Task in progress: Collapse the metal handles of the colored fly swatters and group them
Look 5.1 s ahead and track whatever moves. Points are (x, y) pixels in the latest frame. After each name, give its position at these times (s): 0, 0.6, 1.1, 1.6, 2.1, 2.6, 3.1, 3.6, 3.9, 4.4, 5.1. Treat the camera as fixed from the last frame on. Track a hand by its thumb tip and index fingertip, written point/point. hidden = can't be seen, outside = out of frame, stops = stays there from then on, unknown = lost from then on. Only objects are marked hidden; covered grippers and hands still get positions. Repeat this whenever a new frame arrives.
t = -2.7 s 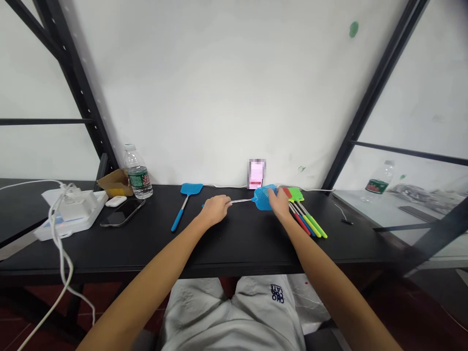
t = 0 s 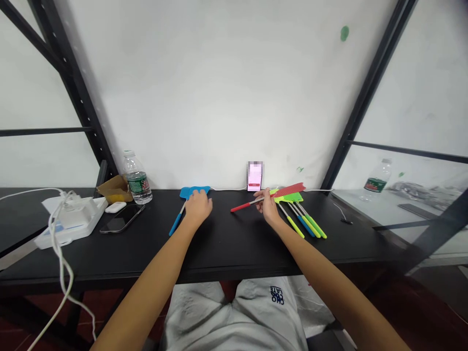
blue fly swatter: (200, 192) (191, 205) stops
red fly swatter head: (290, 190) (288, 189) (288, 187) (269, 187) (265, 190) (250, 199) (253, 202) (254, 203) (253, 203) (254, 205) (254, 207)
red handle grip: (241, 208) (231, 207) (224, 206) (203, 203) stops
telescopic metal rod: (260, 199) (250, 201) (253, 203) (248, 210) (247, 207) (236, 209) hidden hidden hidden (238, 209) (240, 209)
left hand: (210, 199)/(204, 196) (234, 208)/(231, 212) (223, 205)/(220, 205) (247, 217)/(243, 222) (244, 214)/(240, 221) (238, 211)/(236, 218) (240, 215)/(236, 222) (243, 214)/(237, 223) (242, 214)/(236, 223) (240, 209)/(231, 219) (244, 210)/(237, 219)
right hand: (267, 188)/(254, 196) (264, 186)/(262, 201) (265, 185)/(266, 199) (249, 194)/(250, 208) (256, 192)/(257, 202) (252, 194)/(252, 203) (264, 200)/(261, 198) (264, 196)/(263, 195) (261, 193)/(259, 197) (264, 202)/(263, 200) (242, 208)/(247, 217)

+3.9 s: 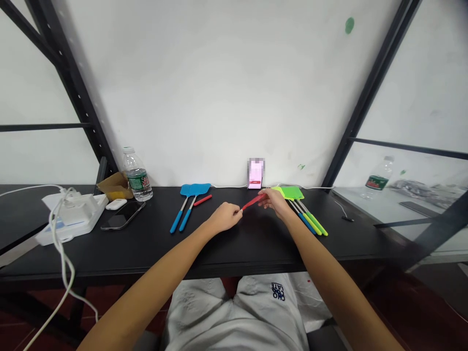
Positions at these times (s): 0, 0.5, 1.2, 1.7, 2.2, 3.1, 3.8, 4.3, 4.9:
red handle grip: (203, 200) (203, 200) (203, 200) (203, 200) (203, 200) hidden (226, 208) (231, 205) (231, 205)
telescopic metal rod: hidden (239, 206) (241, 206) (250, 200) (249, 199) (255, 192) (253, 194) (250, 197) (251, 198)
left hand: (242, 212)/(237, 221) (241, 206)/(232, 216) (245, 207)/(238, 217) (240, 209)/(236, 215) (236, 205)/(232, 210) (208, 203)/(205, 197) (224, 208)/(221, 209) (230, 206)/(228, 207) (231, 206)/(230, 208)
right hand: (261, 191)/(260, 194) (265, 200)/(264, 198) (242, 205)/(247, 215) (265, 187)/(268, 196) (261, 187)/(262, 197) (271, 183)/(270, 193) (269, 184)/(269, 194) stops

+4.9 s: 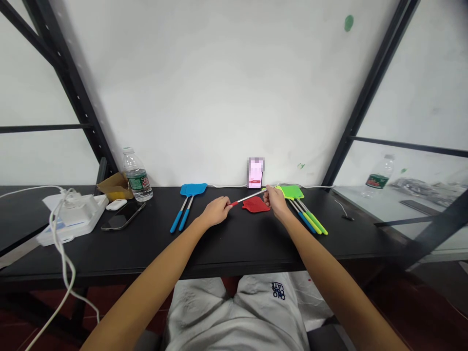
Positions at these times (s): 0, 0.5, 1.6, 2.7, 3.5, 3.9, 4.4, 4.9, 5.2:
red fly swatter head: (255, 205) (255, 205) (252, 203) (248, 198) (247, 200) (252, 195) (261, 191) (262, 193) (264, 196)
telescopic metal rod: (251, 197) (249, 199) (240, 200) (235, 194) (231, 190) (231, 191) (239, 196) (241, 200) (244, 204)
left hand: (231, 206)/(229, 208) (236, 208)/(235, 211) (235, 209)/(233, 210) (235, 206)/(233, 205) (236, 197)/(234, 201) (234, 196)/(231, 203) (236, 202)/(232, 210) (238, 205)/(232, 213) (239, 209)/(235, 217)
right hand: (266, 185)/(266, 195) (255, 189)/(256, 203) (246, 210)/(251, 200) (249, 201)/(248, 202) (246, 198)/(248, 195) (253, 192)/(251, 191) (265, 184)/(262, 188) (263, 186)/(261, 189) (262, 190)/(261, 192)

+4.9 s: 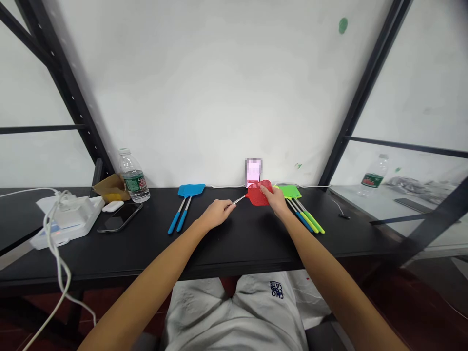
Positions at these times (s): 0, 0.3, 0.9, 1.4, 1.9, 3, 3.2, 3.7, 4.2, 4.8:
red fly swatter head: (260, 193) (261, 197) (258, 199) (258, 196) (235, 176) (200, 185) (198, 187) (192, 189) stops
telescopic metal rod: (239, 200) (242, 205) (241, 208) (240, 206) (225, 193) hidden hidden hidden hidden (187, 203)
yellow-green fly swatter: (276, 189) (276, 189) (276, 189) (276, 189) (269, 191) (267, 191) (266, 190) (255, 193) (250, 193) (239, 197)
left hand: (236, 205)/(230, 213) (237, 210)/(233, 217) (238, 212)/(235, 217) (239, 211)/(232, 219) (225, 197)/(222, 202) (197, 203)/(193, 199) (194, 204)/(191, 199) (192, 204)/(187, 201) (190, 203)/(185, 198) (227, 207)/(227, 206)
right hand: (261, 186)/(259, 190) (259, 190)/(258, 192) (256, 195)/(256, 195) (257, 193)/(256, 191) (270, 189)/(271, 194) (276, 203)/(277, 202) (274, 202)/(276, 200) (265, 203)/(267, 206) (260, 202)/(263, 207) (250, 200)/(255, 206)

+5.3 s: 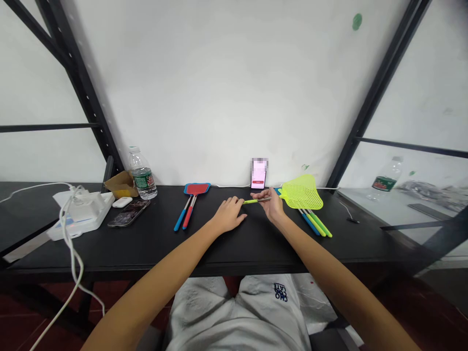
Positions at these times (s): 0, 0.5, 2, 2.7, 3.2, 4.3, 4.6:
yellow-green fly swatter: (301, 193) (287, 194) (274, 188) (262, 199) (254, 204) (257, 206) (259, 205)
yellow-green handle grip: (250, 202) (242, 208) (215, 210) stops
left hand: (245, 216)/(245, 204) (244, 209)/(243, 212) (251, 212)/(246, 213) (243, 212)/(239, 217) (245, 213)/(238, 220) stops
right hand: (272, 184)/(263, 195) (254, 193)/(255, 205) (255, 192)/(257, 206) (273, 193)/(270, 192) (259, 197)/(261, 204) (262, 198)/(265, 205) (264, 195)/(267, 203)

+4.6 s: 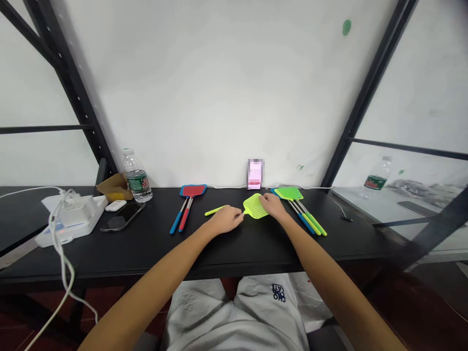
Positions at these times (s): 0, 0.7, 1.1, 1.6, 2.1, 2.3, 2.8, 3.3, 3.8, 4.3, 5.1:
yellow-green fly swatter: (255, 206) (258, 205) (259, 199) (255, 202) (254, 204) (254, 204) (252, 204) (252, 203) (258, 194) (283, 187) (285, 188)
yellow-green handle grip: (214, 211) (214, 211) (214, 211) (214, 211) (214, 211) (214, 211) (214, 211) (214, 211) (214, 211) (214, 211) (228, 206)
left hand: (244, 215)/(237, 224) (240, 210)/(234, 218) (239, 213)/(234, 220) (240, 212)/(236, 220) (242, 214)/(236, 222) (241, 214)/(236, 222) (238, 215)/(236, 221) (239, 214)/(236, 219) (242, 207)/(240, 214) (237, 206)/(233, 209) (225, 207)/(224, 209)
right hand: (260, 196)/(264, 204) (266, 197)/(267, 201) (270, 191)/(267, 196) (265, 193)/(262, 198) (259, 195)/(261, 202) (258, 195)/(261, 201) (254, 198)/(257, 200) (255, 195)/(256, 197) (241, 200)/(242, 215) (264, 183)/(267, 196) (264, 188)/(264, 198)

